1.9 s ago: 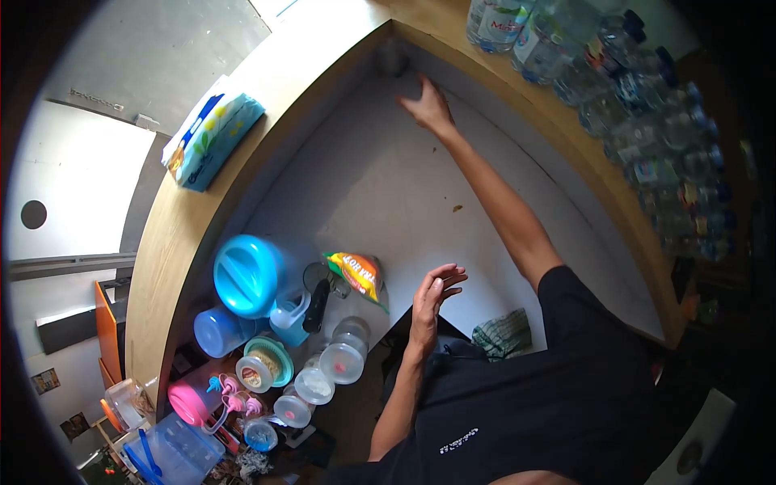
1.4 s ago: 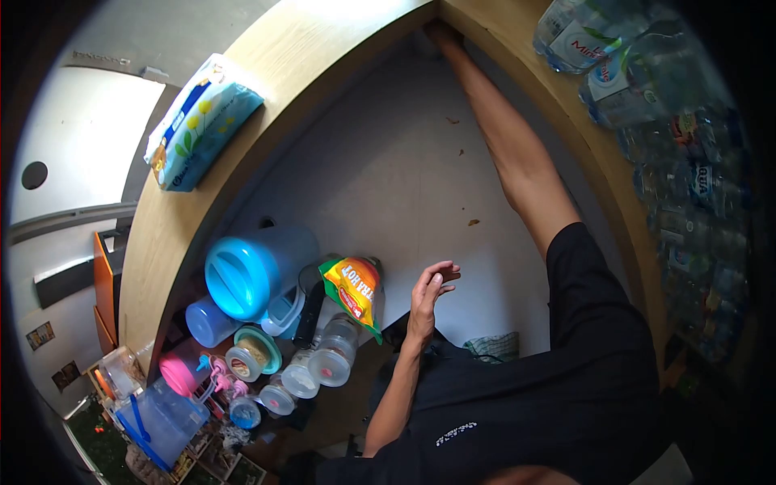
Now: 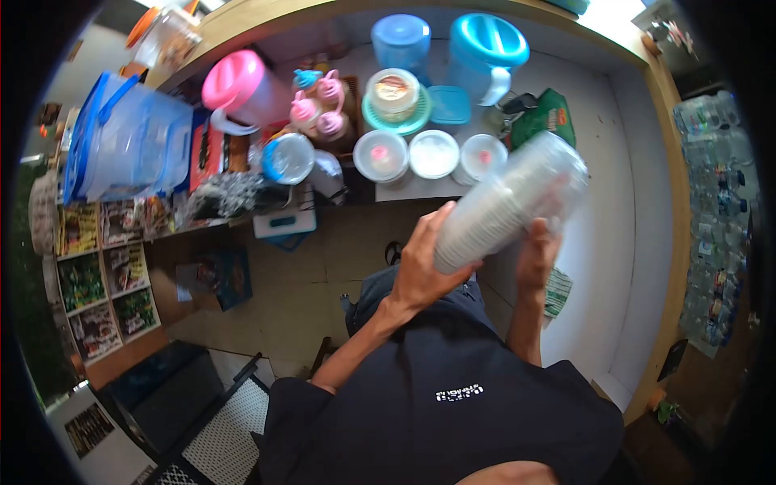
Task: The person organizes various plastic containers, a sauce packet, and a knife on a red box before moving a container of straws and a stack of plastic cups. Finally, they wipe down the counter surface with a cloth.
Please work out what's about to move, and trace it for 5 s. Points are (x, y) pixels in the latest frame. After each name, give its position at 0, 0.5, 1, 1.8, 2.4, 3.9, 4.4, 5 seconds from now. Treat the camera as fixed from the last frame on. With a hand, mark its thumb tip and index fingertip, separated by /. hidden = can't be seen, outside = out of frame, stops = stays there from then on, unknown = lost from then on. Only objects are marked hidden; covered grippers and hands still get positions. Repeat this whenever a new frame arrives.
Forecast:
stack of clear plastic cups in a sleeve: (509, 202) (352, 164) (357, 111) stops
green checkered cloth: (557, 293) (557, 293) (557, 293) (557, 293) (557, 282) (524, 97) (513, 62) (577, 124)
left hand: (475, 263)/(451, 200) (379, 260)/(342, 212) (378, 200)/(355, 160) (387, 246)/(390, 241) (518, 238)/(516, 232) (530, 181)/(545, 166) (533, 177)/(545, 167) (534, 179)/(551, 163)
right hand: (533, 212)/(552, 179) (356, 220)/(388, 167) (366, 141)/(396, 114) (502, 276)/(515, 273) (549, 286)/(568, 277) (516, 112)/(514, 92) (500, 66)/(502, 53) (568, 120)/(578, 118)

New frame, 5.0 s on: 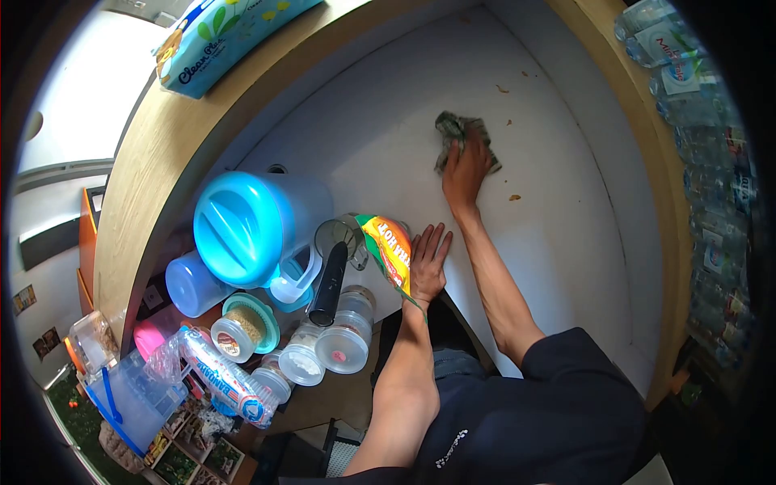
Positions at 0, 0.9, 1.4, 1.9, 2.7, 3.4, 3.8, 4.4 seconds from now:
green checkered cloth: (464, 142) (532, 154) (557, 217) (443, 152) (586, 240) (510, 190) (403, 169) (573, 188)
right hand: (449, 145)/(462, 128) (512, 145)/(531, 131) (556, 223)/(565, 214) (419, 168)/(419, 139) (604, 238)/(596, 226) (479, 204)/(495, 178) (379, 210)/(369, 178) (552, 168)/(576, 159)

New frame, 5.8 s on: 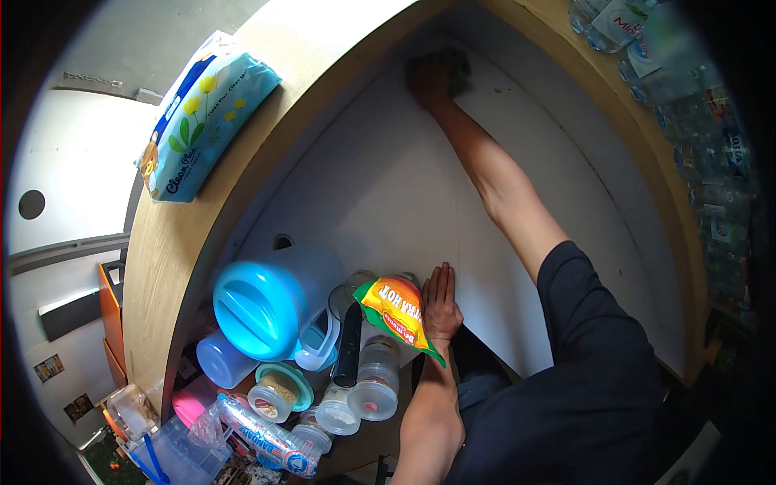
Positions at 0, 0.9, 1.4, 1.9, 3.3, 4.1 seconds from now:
green checkered cloth: (440, 72) (512, 103) (427, 186) (421, 99) (424, 141) (558, 235)
right hand: (411, 73)/(420, 64) (490, 98)/(498, 87) (421, 230)/(409, 202) (389, 99)/(407, 73) (389, 163)/(402, 127) (549, 260)/(562, 237)

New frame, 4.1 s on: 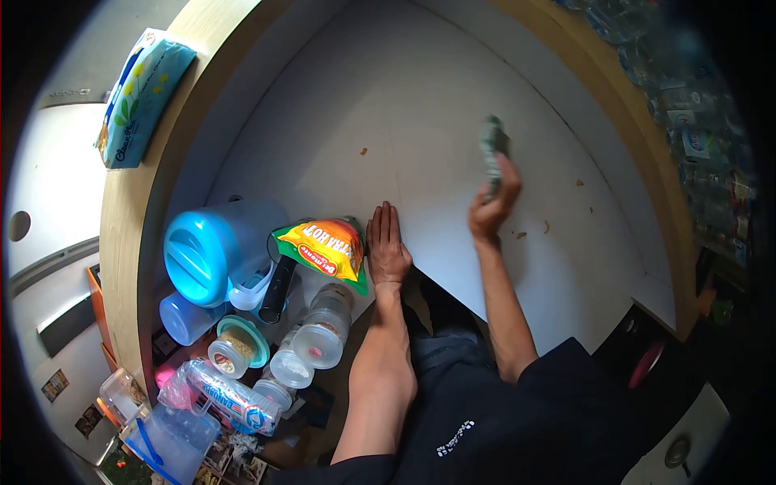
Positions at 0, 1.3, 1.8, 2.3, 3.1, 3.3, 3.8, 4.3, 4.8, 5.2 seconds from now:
green checkered cloth: (493, 155) (505, 160) (389, 166) (507, 186) (504, 244) (551, 263) (452, 246) (569, 242) (615, 299) (631, 358)
left hand: (396, 240)/(392, 207) (397, 241)/(394, 207) (400, 243)/(397, 213) (406, 273)/(410, 251) (370, 388)/(369, 381) (361, 381)/(359, 374) (358, 363)/(356, 355) (367, 366)/(363, 360) (370, 342)/(366, 334) (394, 322)/(395, 318)
right hand: (486, 182)/(499, 157) (486, 163)/(497, 148) (365, 191)/(362, 165) (474, 194)/(487, 176) (464, 254)/(488, 233) (519, 261)/(541, 248) (424, 276)/(433, 249) (538, 242)/(560, 228) (620, 304)/(621, 297) (643, 377)/(641, 361)

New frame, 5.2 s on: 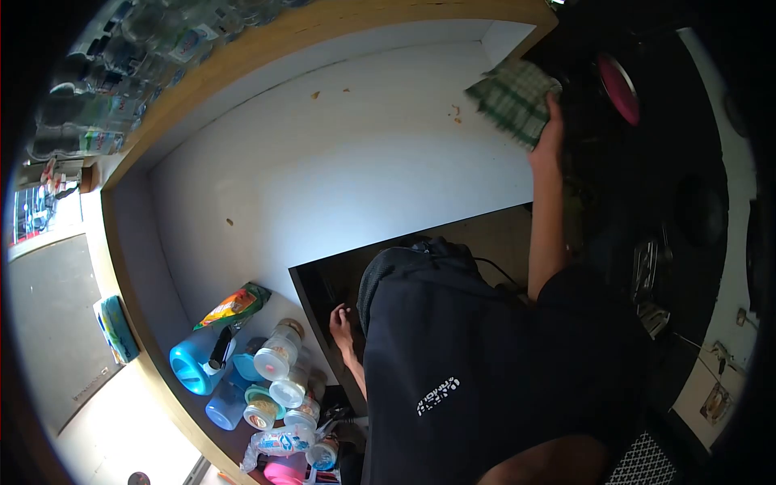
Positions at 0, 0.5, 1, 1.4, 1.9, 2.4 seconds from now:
green checkered cloth: (514, 101) (325, 218) (219, 247) (235, 202) (249, 203) (334, 106)
left hand: (340, 308)/(344, 305) (307, 226)/(315, 216) (233, 230)/(214, 239) (242, 181)/(221, 182) (258, 191)/(238, 183) (355, 99)/(339, 81)
right hand: (551, 93)/(534, 88) (327, 199)/(324, 204) (365, 195)/(367, 197) (437, 218)/(436, 220) (437, 205)/(443, 194) (435, 188)/(439, 171)

